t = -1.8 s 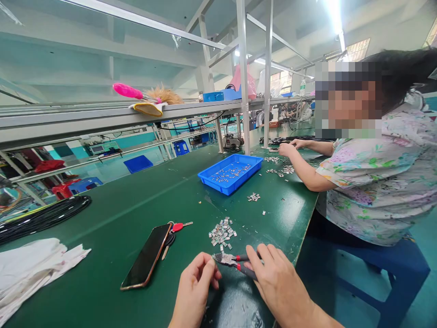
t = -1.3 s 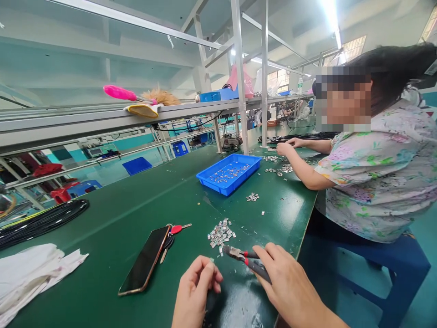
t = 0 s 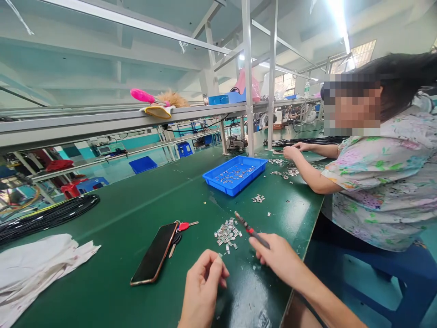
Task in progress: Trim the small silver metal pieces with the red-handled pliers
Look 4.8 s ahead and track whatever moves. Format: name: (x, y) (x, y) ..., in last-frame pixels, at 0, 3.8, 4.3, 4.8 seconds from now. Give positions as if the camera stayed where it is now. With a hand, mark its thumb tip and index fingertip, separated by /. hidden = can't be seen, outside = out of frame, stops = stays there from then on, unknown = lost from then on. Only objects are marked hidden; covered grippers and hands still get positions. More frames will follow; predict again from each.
red-handled pliers: (251, 231) (254, 251) (244, 246) (237, 273)
small silver metal piece: (220, 255) (219, 258) (232, 278) (234, 288)
left hand: (223, 257)/(224, 274) (221, 257)/(214, 265) unknown
right hand: (251, 243)/(256, 260) (252, 254)/(250, 256) (230, 270)/(234, 271) (236, 283)/(236, 286)

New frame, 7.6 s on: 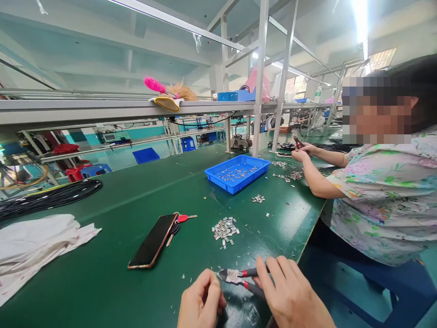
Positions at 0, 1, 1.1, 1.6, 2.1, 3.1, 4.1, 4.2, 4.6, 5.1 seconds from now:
red-handled pliers: (246, 279) (251, 286) (250, 285) (250, 283) (251, 282) (252, 285) (253, 286) (254, 288) (254, 285) (256, 284)
small silver metal piece: (216, 274) (220, 276) (220, 275) (221, 279) (222, 278) (223, 280) stops
left hand: (220, 273)/(219, 300) (223, 275)/(222, 302) (223, 276)/(222, 302) (224, 278)/(221, 304) (224, 278)/(221, 304) (226, 281)/(221, 307) stops
right hand: (262, 277)/(257, 262) (259, 292)/(267, 305) (261, 291)/(265, 298) (265, 282)/(261, 273) (265, 284)/(260, 263) (268, 285)/(264, 261) (270, 286)/(263, 272) (268, 291)/(267, 293) (265, 293)/(261, 277) (272, 284)/(265, 259)

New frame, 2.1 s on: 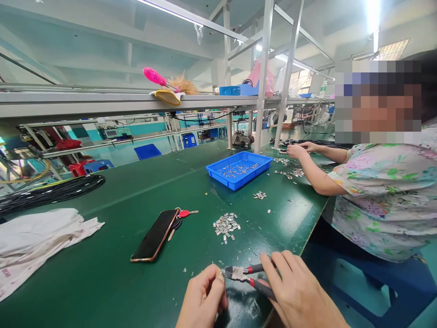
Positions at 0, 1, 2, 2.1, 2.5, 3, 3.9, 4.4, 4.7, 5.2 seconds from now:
red-handled pliers: (251, 276) (253, 280) (253, 280) (254, 282) (254, 279) (256, 278) (258, 280) (260, 282) (260, 284) (253, 252)
small silver metal piece: (223, 272) (224, 274) (224, 274) (224, 274) (225, 274) (225, 275) (226, 277) (228, 280) (230, 284) (227, 276)
left hand: (225, 272)/(222, 297) (227, 275)/(222, 300) (228, 273)/(222, 301) (227, 275)/(222, 302) (228, 275)/(223, 301) (227, 275)/(221, 301) (229, 277)/(223, 304) (231, 282)/(223, 310) (234, 282)/(226, 311) (236, 274)/(228, 301)
right hand: (266, 278)/(261, 258) (269, 279)/(265, 256) (270, 280)/(264, 267) (268, 285)/(268, 287) (266, 287)/(261, 272) (273, 279)/(267, 254) (273, 283)/(267, 260) (272, 281)/(265, 266) (263, 293)/(281, 312) (263, 259)/(261, 248)

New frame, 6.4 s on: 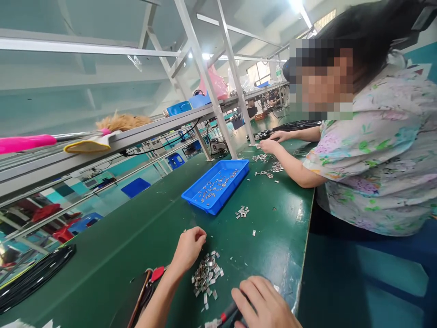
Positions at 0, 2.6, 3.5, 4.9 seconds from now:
red-handled pliers: (225, 321) (227, 310) (229, 327) outside
left hand: (202, 235)/(205, 239) (211, 251)/(213, 252) unknown
right hand: (238, 308)/(236, 292) (247, 294)/(236, 289) (245, 321)/(232, 306) outside

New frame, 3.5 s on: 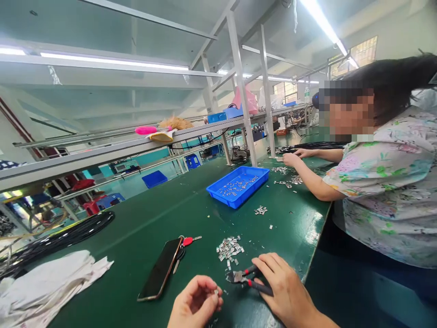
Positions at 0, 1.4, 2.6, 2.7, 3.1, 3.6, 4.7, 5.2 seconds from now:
red-handled pliers: (249, 278) (262, 304) (264, 316) (264, 316) (262, 315) (267, 318) (265, 311) (264, 315)
small silver metal piece: hidden (231, 310) (233, 318) (232, 318) (231, 316) (232, 316) stops
right hand: (261, 277)/(252, 264) (278, 306)/(269, 285) (285, 317)/(271, 289) (284, 316)/(271, 288) (278, 315)/(272, 297) (280, 320)/(283, 325) (279, 310)/(270, 289) (278, 310)/(270, 285)

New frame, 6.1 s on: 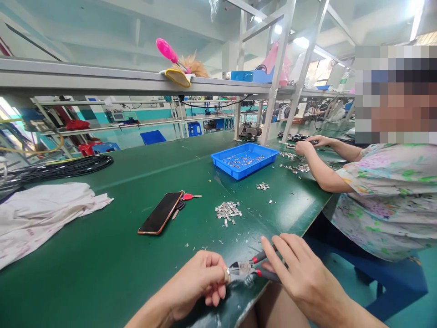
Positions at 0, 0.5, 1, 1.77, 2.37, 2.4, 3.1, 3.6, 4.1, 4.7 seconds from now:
red-handled pliers: (257, 266) (255, 270) (246, 269) (249, 256) (248, 254) (249, 252) (245, 256) stops
small silver metal piece: (227, 272) (223, 273) (218, 262) (218, 259) (216, 245) (216, 245) (220, 254) stops
left hand: (229, 279)/(227, 282) (229, 279)/(221, 282) (221, 265)/(214, 271) (224, 263)/(218, 267) (221, 246)/(217, 257) (222, 246)/(217, 257) (224, 254)/(219, 263) (223, 256)/(218, 264) (221, 258)/(218, 264) (224, 256)/(219, 265)
right hand: (270, 262)/(263, 240) (261, 273)/(261, 275) (252, 287)/(267, 306) (254, 262)/(260, 270) (263, 263)/(260, 255) (263, 261)/(260, 252) (261, 257)/(256, 238) (258, 263)/(258, 261) (260, 259)/(256, 250) (258, 257)/(256, 242)

